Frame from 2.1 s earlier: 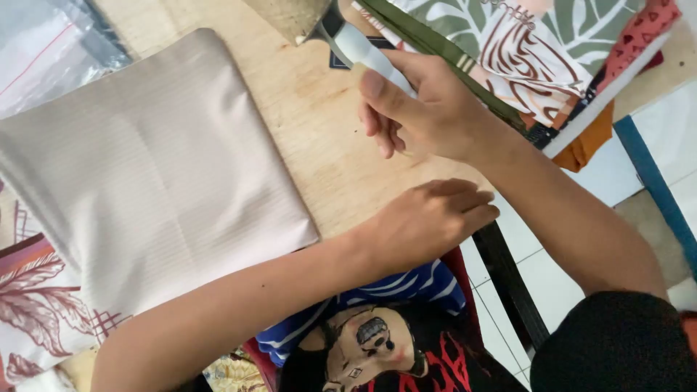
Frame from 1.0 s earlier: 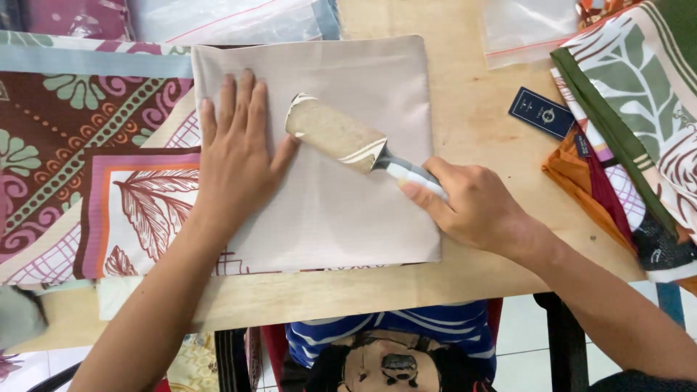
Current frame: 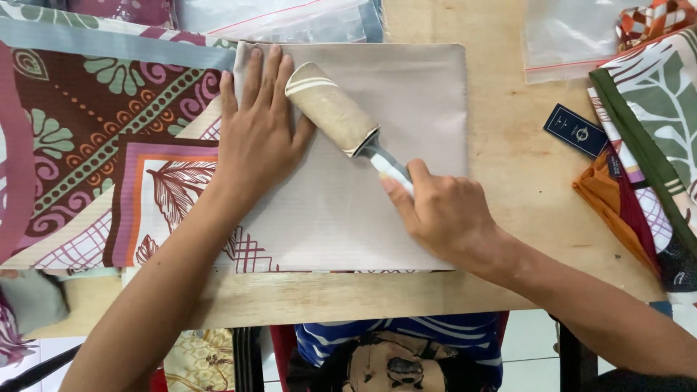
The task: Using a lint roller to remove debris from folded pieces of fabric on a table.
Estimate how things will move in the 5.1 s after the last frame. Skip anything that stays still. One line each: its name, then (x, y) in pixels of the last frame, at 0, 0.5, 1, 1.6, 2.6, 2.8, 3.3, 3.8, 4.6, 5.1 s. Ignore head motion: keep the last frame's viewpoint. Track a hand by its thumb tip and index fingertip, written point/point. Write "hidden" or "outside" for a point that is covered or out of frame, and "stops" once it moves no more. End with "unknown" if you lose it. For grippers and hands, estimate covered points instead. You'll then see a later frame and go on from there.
lint roller with grey and white handle: (351, 128) (408, 83) (352, 163) (352, 197) (329, 112) (322, 71) (332, 28) (349, 38) (391, 66) (387, 84)
left hand: (312, 111)/(288, 56) (314, 111)/(280, 52) (274, 99)/(276, 59) (279, 96)/(277, 58) (330, 222)/(318, 153) (328, 220)/(318, 151) (327, 219)/(316, 151) (331, 219)/(320, 153) (351, 126)/(294, 39) (352, 129)/(292, 39)
right hand: (388, 185)/(415, 187) (427, 136)/(455, 146) (403, 195)/(416, 179) (406, 229)/(418, 215) (378, 112)/(423, 103) (362, 70)/(406, 57) (372, 29)/(427, 31) (383, 39)/(434, 43) (430, 68)/(484, 78) (430, 90)/(482, 92)

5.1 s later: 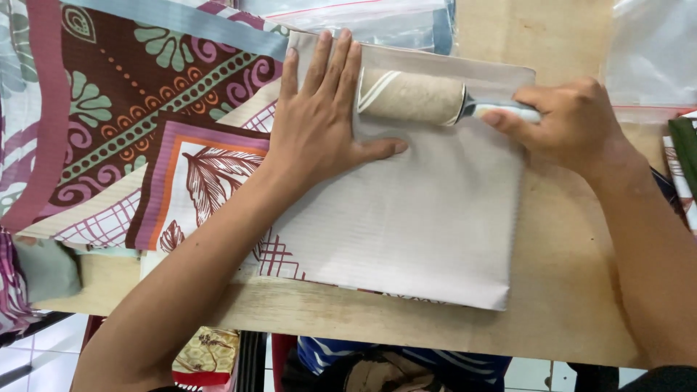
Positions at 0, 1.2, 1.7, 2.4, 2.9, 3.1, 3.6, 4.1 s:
lint roller with grey and white handle: (442, 101) (457, 89) (443, 141) (423, 260) (401, 284) (415, 264) (408, 250) (428, 138)
left hand: (403, 147)/(356, 42) (362, 98)/(367, 47) (363, 107)/(363, 54) (366, 106)/(366, 52) (367, 105)/(366, 54) (366, 103)/(365, 53) (345, 87)/(347, 41) (338, 83)/(344, 43)
right hand: (489, 116)/(546, 127) (501, 115)/(556, 140) (486, 170)/(529, 181) (483, 282)/(498, 275) (447, 312)/(490, 297) (473, 294)/(492, 283) (459, 277)/(482, 266) (472, 168)/(515, 169)

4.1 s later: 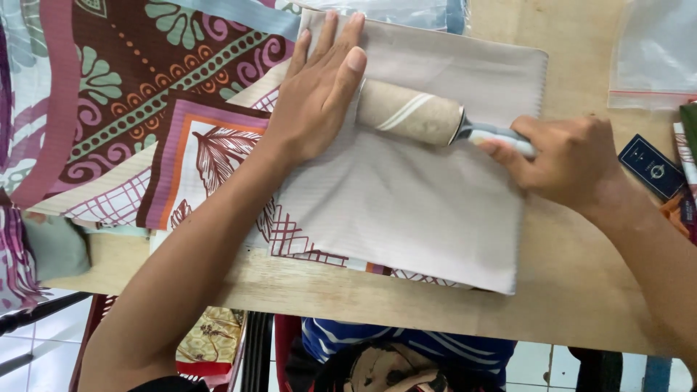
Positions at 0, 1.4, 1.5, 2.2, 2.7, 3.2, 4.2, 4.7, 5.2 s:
lint roller with grey and white handle: (439, 121) (486, 104) (477, 123) (451, 201) (399, 289) (374, 249) (526, 68) (515, 57) (475, 51)
left hand: (356, 55)/(359, 18) (383, 91)/(375, 34) (380, 88)/(375, 32) (378, 87)/(376, 32) (377, 84)/(376, 32) (376, 87)/(374, 34) (391, 103)/(402, 64) (438, 212)/(461, 151) (438, 210)/(460, 148)
right hand: (484, 150)/(527, 152) (530, 134)/(567, 157) (519, 160)/(550, 173) (505, 239)/(529, 238) (447, 313)/(488, 299) (420, 284)/(461, 278) (572, 99)/(614, 125) (561, 83)/(603, 101) (519, 70)/(558, 84)

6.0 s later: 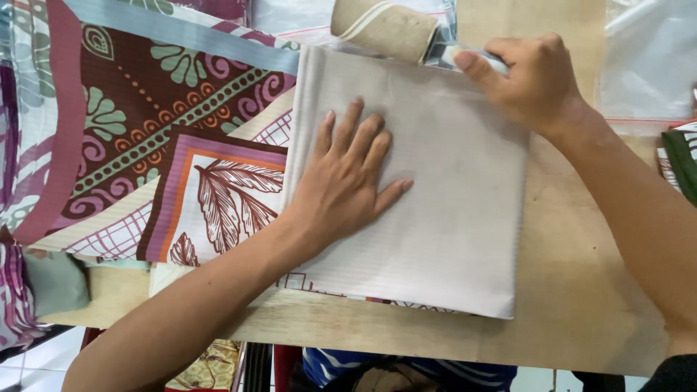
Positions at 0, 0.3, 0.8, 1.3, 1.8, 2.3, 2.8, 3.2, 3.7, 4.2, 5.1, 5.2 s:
lint roller with grey and white handle: (414, 37) (497, 131) (523, 63) (516, 155) (494, 257) (492, 211) (497, 300) (503, 278) (539, 291) (545, 271) (561, 160) (541, 183)
left hand: (411, 181)/(386, 134) (423, 185)/(391, 120) (424, 196)/(402, 104) (424, 190)/(400, 104) (405, 168)/(400, 108) (443, 130)/(467, 92) (449, 147)/(458, 95) (450, 150)/(458, 96) (453, 154)/(472, 129) (464, 387)/(500, 338) (466, 386)/(510, 346) (467, 383)/(509, 344)
right hand: (462, 58)/(517, 79) (553, 139)/(593, 161) (568, 88)/(624, 118) (568, 187)/(612, 205) (552, 283)/(577, 278) (549, 241)/(570, 243) (565, 323)/(575, 318) (559, 310)/(597, 317) (598, 301)/(622, 318) (602, 277)/(639, 301) (620, 174)/(630, 182) (598, 187)/(601, 174)

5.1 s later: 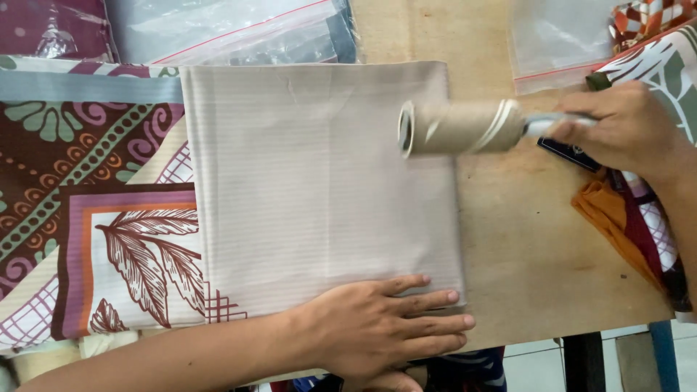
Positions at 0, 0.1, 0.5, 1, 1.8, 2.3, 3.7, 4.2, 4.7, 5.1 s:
lint roller with grey and white handle: (495, 126) (481, 154) (473, 56) (428, 86) (369, 54) (320, 112) (388, 15) (398, 55) (394, 55) (462, 65)
left hand: outside/(465, 339) outside/(464, 337) outside/(464, 337) outside/(459, 335) (410, 312)/(443, 260) (410, 310)/(443, 262) (313, 173)/(296, 106) (342, 180)/(339, 117) (272, 156)/(227, 87) (371, 161)/(393, 134)
right hand: (552, 131)/(568, 135) (535, 148)/(538, 133) (523, 69)/(564, 86) (475, 89)/(525, 103) (417, 56)/(460, 72) (365, 103)/(407, 99) (406, 58)/(430, 102) (417, 54)/(426, 103) (412, 56)/(424, 101) (492, 70)/(451, 96)

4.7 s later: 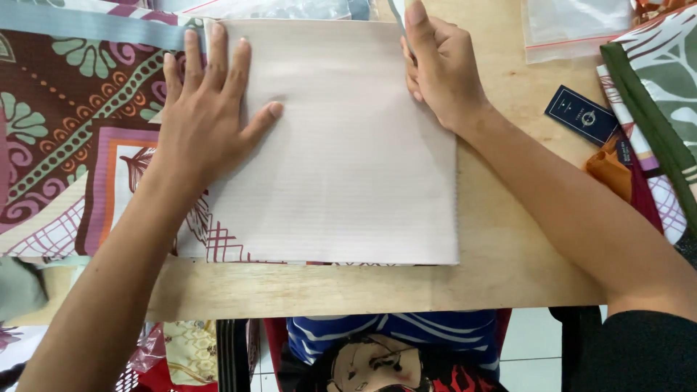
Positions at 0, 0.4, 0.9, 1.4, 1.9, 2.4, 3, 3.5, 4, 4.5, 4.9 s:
lint roller with grey and white handle: (397, 9) (462, 18) (513, 170) (475, 253) (579, 133) (557, 158) (484, 165) (457, 285) (450, 168) stops
left hand: (279, 106)/(244, 40) (372, 115)/(393, 90) (413, 105)/(434, 68) (414, 104)/(435, 67) (461, 276)/(478, 207) (465, 266)/(470, 190) (385, 161)/(394, 125) (364, 155)/(378, 113) (400, 351)/(408, 270) (380, 345)/(393, 286) (380, 321)/(381, 245)
right hand: (413, 7)/(427, 59) (488, 19)/(452, 55) (558, 213)/(562, 185) (533, 278)/(506, 249) (628, 199)/(594, 174) (605, 210)/(576, 201) (526, 213)/(539, 189) (508, 302)/(516, 273) (492, 208)/(506, 186) (488, 206)/(502, 184) (486, 205)/(501, 183)

